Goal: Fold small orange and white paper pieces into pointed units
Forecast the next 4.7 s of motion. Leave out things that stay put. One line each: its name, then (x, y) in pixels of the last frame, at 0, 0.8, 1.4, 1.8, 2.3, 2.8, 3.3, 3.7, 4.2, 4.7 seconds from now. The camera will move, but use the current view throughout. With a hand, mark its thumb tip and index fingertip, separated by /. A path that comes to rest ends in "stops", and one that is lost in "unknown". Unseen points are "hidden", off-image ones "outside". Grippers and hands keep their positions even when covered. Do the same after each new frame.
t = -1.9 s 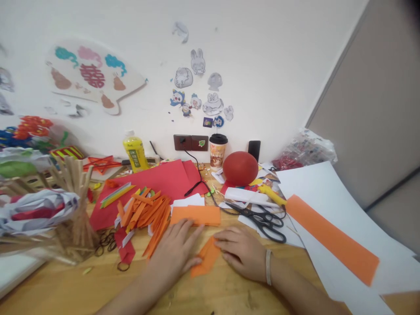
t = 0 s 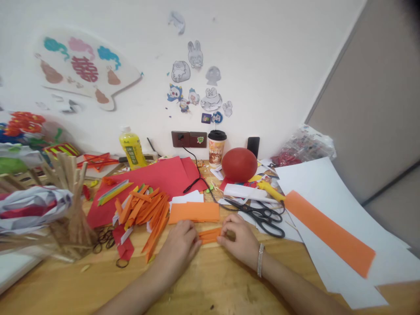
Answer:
narrow folded orange paper strip: (209, 235) (210, 238) (208, 237) (209, 237) (209, 240) (206, 239) (209, 240) (206, 242) (206, 246) (143, 216)
left hand: (199, 239)/(198, 246) (196, 238)/(195, 244) (193, 247)/(197, 249) (200, 248)/(206, 245) (199, 239)/(199, 248) (213, 263)/(220, 245) (186, 277)/(194, 251) (193, 244)/(194, 248) (190, 251)/(198, 256) (144, 207)/(137, 218)
right hand: (220, 238)/(222, 240) (220, 237)/(225, 241) (221, 237)/(226, 237) (216, 243)/(217, 240) (219, 237)/(222, 241) (220, 233)/(226, 235) (226, 235)/(229, 233) (223, 237)/(224, 237) (215, 242)/(219, 245) (228, 224)/(223, 223)

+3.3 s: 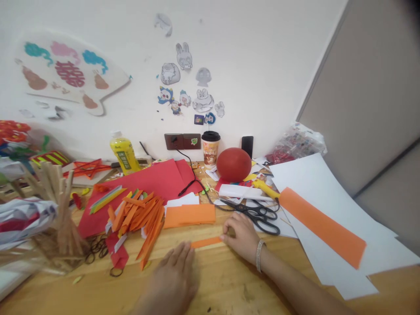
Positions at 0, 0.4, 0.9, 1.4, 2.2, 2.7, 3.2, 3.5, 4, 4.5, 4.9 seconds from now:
narrow folded orange paper strip: (206, 242) (203, 244) (203, 249) (137, 222) hidden hidden hidden hidden hidden hidden hidden
small orange paper with creased folds: (202, 214) (202, 214) (202, 214) (202, 214) (201, 225) (204, 251) (203, 256) (205, 255) (206, 254) (207, 253) (209, 252)
left hand: (184, 282)/(192, 254) (190, 248)/(191, 251) (186, 255)/(194, 259) (138, 213)/(131, 224) (187, 238)/(190, 243) (199, 263)/(192, 276) (208, 288)/(212, 273) (212, 290)/(215, 266) (203, 303)/(208, 262) (204, 299)/(209, 260) (203, 297)/(208, 259)
right hand: (223, 236)/(226, 234) (220, 238)/(221, 238) (212, 244)/(216, 247) (224, 225)/(220, 224) (214, 234)/(210, 234) (212, 260)/(218, 261) (219, 250)/(216, 257) (220, 247)/(219, 252) (219, 246)/(218, 250) (214, 252)/(217, 250) (211, 255)/(217, 248)

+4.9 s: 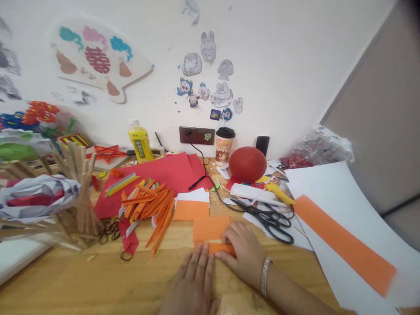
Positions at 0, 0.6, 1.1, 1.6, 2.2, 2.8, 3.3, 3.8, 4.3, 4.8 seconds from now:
small orange paper with creased folds: (217, 249) (218, 251) (212, 252) (216, 251) (217, 258) (217, 256) stops
left hand: (207, 294)/(215, 256) (207, 297)/(208, 259) (185, 276)/(180, 254) (202, 268)/(208, 247) (208, 252)/(208, 253) (210, 260)/(217, 252) (209, 256)/(214, 259) (211, 270)/(211, 280) (212, 265)/(212, 272) (209, 274)/(210, 279)
right hand: (218, 252)/(225, 247) (226, 256)/(230, 244) (229, 254)/(230, 242) (233, 255)/(228, 242) (225, 258)/(219, 254) (224, 263)/(220, 263) (222, 263)/(221, 268) (220, 272)/(222, 271) (217, 267)/(224, 265) (220, 271)/(224, 267)

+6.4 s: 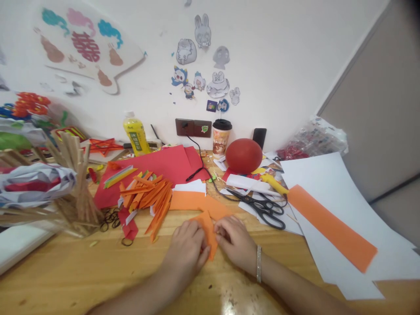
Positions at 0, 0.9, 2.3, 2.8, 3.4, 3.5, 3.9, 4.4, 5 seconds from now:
small orange paper with creased folds: (208, 236) (216, 250) (210, 235) (211, 235) (210, 236) (211, 235) (208, 237) (211, 230) (210, 227)
left hand: (206, 246)/(204, 251) (206, 263)/(212, 264) (208, 242)/(204, 246) (208, 241)/(203, 245) (208, 242)/(203, 244) (209, 242)/(203, 244) (197, 225)/(204, 220) (202, 237)/(203, 238) (200, 228)/(197, 237)
right hand: (219, 241)/(216, 237) (231, 224)/(227, 216) (216, 245)/(219, 244) (211, 260)/(217, 241) (220, 238)/(218, 234) (215, 247)/(217, 234) (213, 259)/(214, 236) (222, 240)/(222, 238) (218, 240)/(222, 237)

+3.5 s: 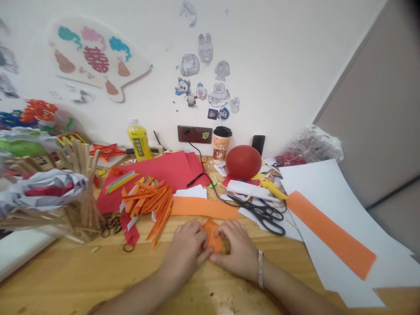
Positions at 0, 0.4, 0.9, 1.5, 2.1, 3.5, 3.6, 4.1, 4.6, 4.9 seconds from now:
small orange paper with creased folds: (212, 241) (210, 242) (212, 235) (211, 232) (210, 230) (198, 259) (198, 260) (198, 254) (213, 228) (213, 230)
left hand: (210, 248)/(205, 250) (199, 230)/(205, 225) (204, 243)/(204, 243) (202, 234)/(199, 242) (199, 232)/(198, 239) (197, 230)/(197, 225) (195, 226)/(196, 224) (190, 225)/(196, 227) (196, 234)/(205, 226) (199, 233)/(207, 233)
right hand: (216, 253)/(218, 240) (215, 266)/(215, 241) (223, 246)/(224, 244) (220, 246)/(223, 243) (219, 235)/(223, 238) (216, 249)/(207, 243) (217, 247)/(207, 244) (215, 251)/(207, 248) (221, 234)/(224, 234) (222, 233)/(224, 234)

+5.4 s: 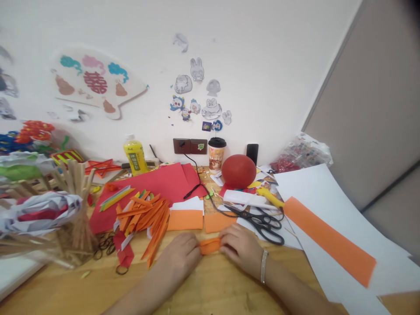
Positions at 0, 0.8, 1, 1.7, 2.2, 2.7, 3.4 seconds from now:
left hand: (202, 252)/(200, 258) (198, 244)/(197, 253) (204, 248)/(207, 251) (196, 256)/(205, 252) (196, 247)/(199, 255) (213, 276)/(220, 251) (181, 265)/(185, 265)
right hand: (220, 246)/(221, 250) (223, 242)/(224, 246) (218, 245)/(224, 246) (219, 246)/(217, 246) (221, 243)/(223, 248) (221, 242)/(221, 241) (226, 244)/(225, 242)

